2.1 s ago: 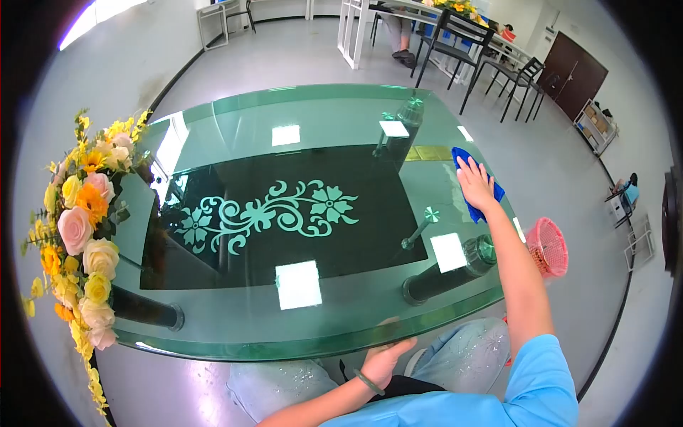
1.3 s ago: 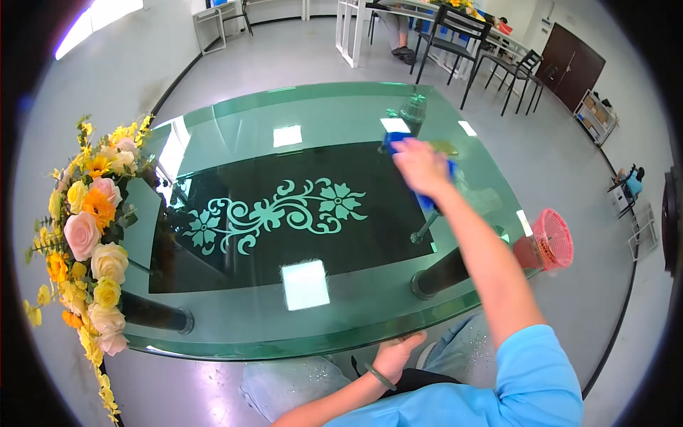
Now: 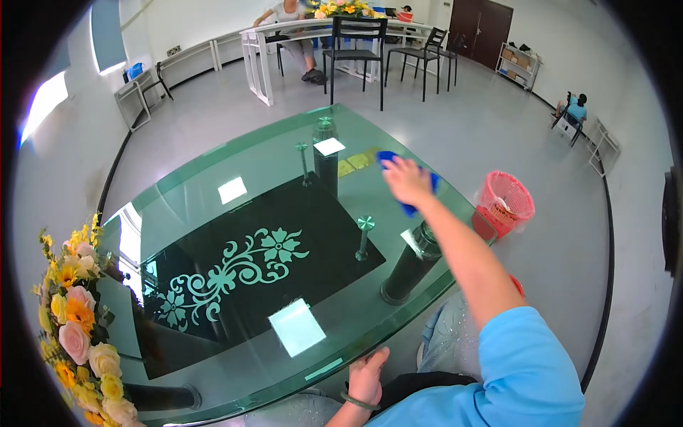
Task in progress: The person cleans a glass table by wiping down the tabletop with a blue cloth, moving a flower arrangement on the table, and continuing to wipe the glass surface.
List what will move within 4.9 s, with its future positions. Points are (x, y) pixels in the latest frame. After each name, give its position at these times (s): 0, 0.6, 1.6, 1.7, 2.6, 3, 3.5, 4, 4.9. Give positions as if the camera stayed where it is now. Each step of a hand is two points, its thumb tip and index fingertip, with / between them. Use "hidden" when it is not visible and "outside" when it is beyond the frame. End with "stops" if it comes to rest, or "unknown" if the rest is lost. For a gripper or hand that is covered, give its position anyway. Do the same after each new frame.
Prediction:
blue cloth: (409, 181) (437, 228) (343, 202) (296, 245) (479, 245) (437, 196) (402, 158) (430, 180) (207, 303)
left hand: (385, 351)/(380, 343) (384, 343)/(380, 343) (389, 351)/(384, 343) (388, 346)/(386, 343) (387, 348)/(387, 340) (362, 364)/(354, 342) (376, 347)/(357, 313) (373, 350)/(356, 318) (361, 357)/(355, 336)
right hand: (388, 173)/(387, 163) (410, 222)/(400, 198) (315, 184)/(324, 168) (259, 244)/(258, 218) (468, 217)/(477, 209) (428, 162)/(435, 179) (395, 133)/(401, 145) (419, 155)/(425, 167) (176, 313)/(164, 285)

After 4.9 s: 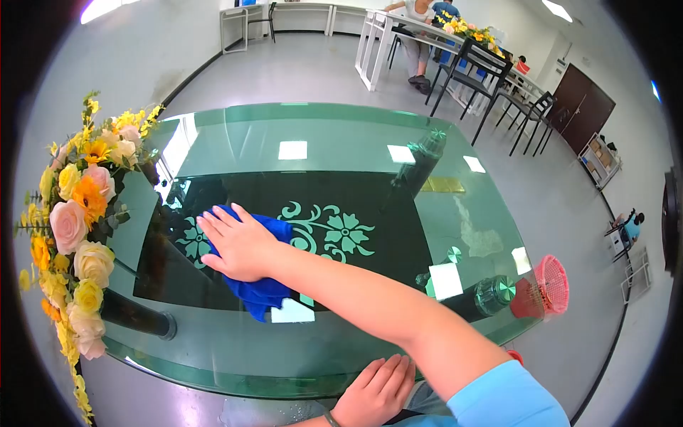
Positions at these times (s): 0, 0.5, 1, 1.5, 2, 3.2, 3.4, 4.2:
blue cloth: (251, 259) (453, 193) (503, 227) (287, 208) (218, 253) (513, 309) (523, 291) (385, 280)
left hand: (403, 388)/(409, 366) (400, 390)/(407, 365) (398, 390)/(406, 367) (402, 389)/(406, 366) (402, 393)/(412, 372) (426, 394)/(445, 380) (427, 390)/(445, 376) (419, 391)/(435, 377)
right hand: (209, 254)/(209, 216) (441, 164)/(449, 157) (497, 201)/(506, 201) (246, 198)/(253, 171) (180, 239)/(174, 212) (502, 289)/(507, 265) (520, 268)/(528, 254) (349, 274)/(342, 243)

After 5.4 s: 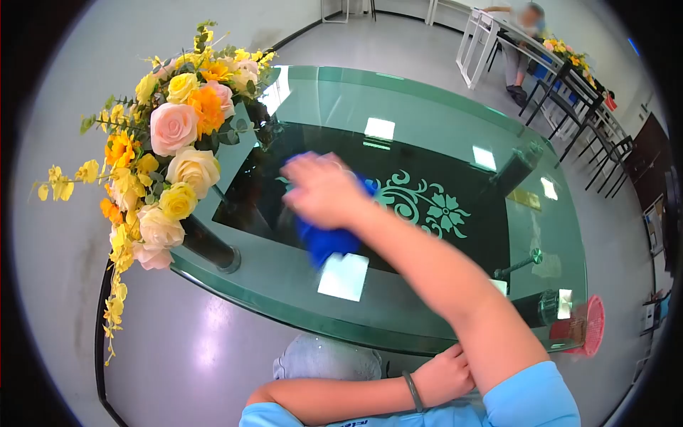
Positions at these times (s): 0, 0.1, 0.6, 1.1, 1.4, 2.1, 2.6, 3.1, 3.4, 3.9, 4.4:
blue cloth: (330, 210) (408, 185) (550, 226) (305, 186) (298, 274) (444, 316) (547, 330) (568, 340) (574, 341) (564, 229) (571, 283)
left hand: (461, 383)/(475, 367) (468, 376)/(481, 360) (462, 373)/(473, 355) (462, 387)/(475, 369) (455, 381)/(467, 364) (449, 396)/(453, 387) (461, 394)/(478, 389) (478, 351)/(509, 316) (490, 288)/(498, 243) (490, 277)/(496, 240) (514, 374)/(523, 359)
right hand: (294, 196)/(290, 170) (377, 155)/(380, 137) (550, 202)/(560, 200) (269, 171)/(277, 148) (256, 273)/(244, 236) (389, 343)/(408, 291) (541, 308)/(554, 284) (590, 324)/(577, 333) (589, 312)/(577, 327) (575, 208)/(569, 215) (584, 256)/(579, 264)

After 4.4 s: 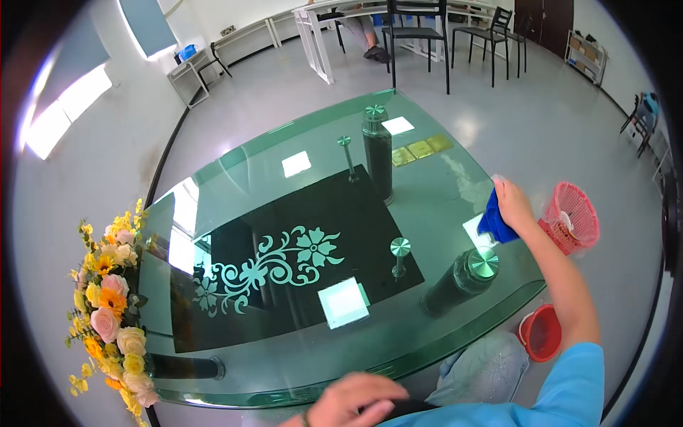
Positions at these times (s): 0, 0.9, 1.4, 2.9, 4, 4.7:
blue cloth: (499, 217) (348, 201) (316, 216) (371, 327) (291, 321) (379, 264)
left hand: (387, 409)/(399, 387) (401, 381)/(400, 356) (399, 381)/(400, 356) (398, 375)/(401, 352) stops
right hand: (494, 179)/(498, 188) (311, 193)/(316, 172) (284, 206)/(283, 188) (353, 322)/(332, 296) (273, 331)/(252, 291) (356, 253)/(348, 225)

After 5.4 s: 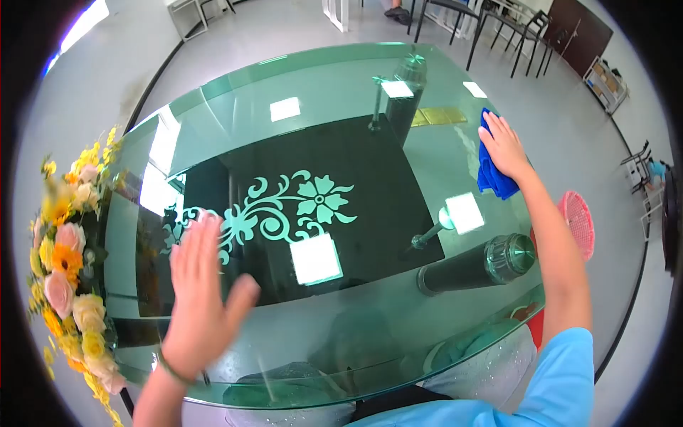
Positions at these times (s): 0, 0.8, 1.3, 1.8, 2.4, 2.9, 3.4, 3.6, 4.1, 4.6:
blue cloth: (497, 160) (501, 142) (499, 135) (439, 106) (429, 74) (312, 69) (268, 75) (179, 136) (420, 89) (464, 117)
left hand: (245, 285)/(218, 222) (235, 160)/(212, 150) (232, 157)/(213, 145) (232, 155)/(213, 144) (232, 159)/(212, 148) (233, 160)/(212, 148) (238, 167)/(214, 152) (251, 181)/(226, 172) (238, 165)/(214, 151) (233, 155)/(214, 141)
right hand: (481, 132)/(486, 115) (490, 127)/(493, 107) (490, 125)/(489, 104) (423, 95)/(433, 78) (417, 57)/(428, 49) (295, 77)/(289, 64) (253, 75)/(263, 57) (158, 152)/(161, 131) (411, 72)/(415, 59) (448, 118)/(449, 95)

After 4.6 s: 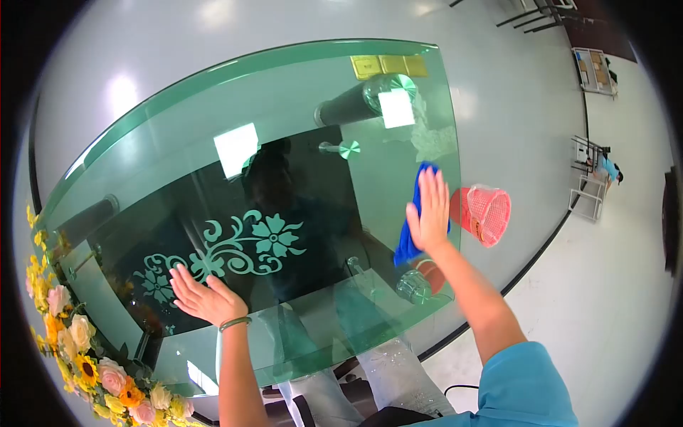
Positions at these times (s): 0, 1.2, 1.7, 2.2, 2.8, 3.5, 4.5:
blue cloth: (423, 216) (430, 136) (371, 178) (288, 290) (240, 282) (237, 280) (164, 254)
right hand: (408, 207)/(421, 174) (440, 106)/(455, 109) (359, 163)/(368, 128) (280, 305)/(252, 293) (235, 291)/(214, 263) (263, 135)/(282, 103) (266, 134)/(280, 100)

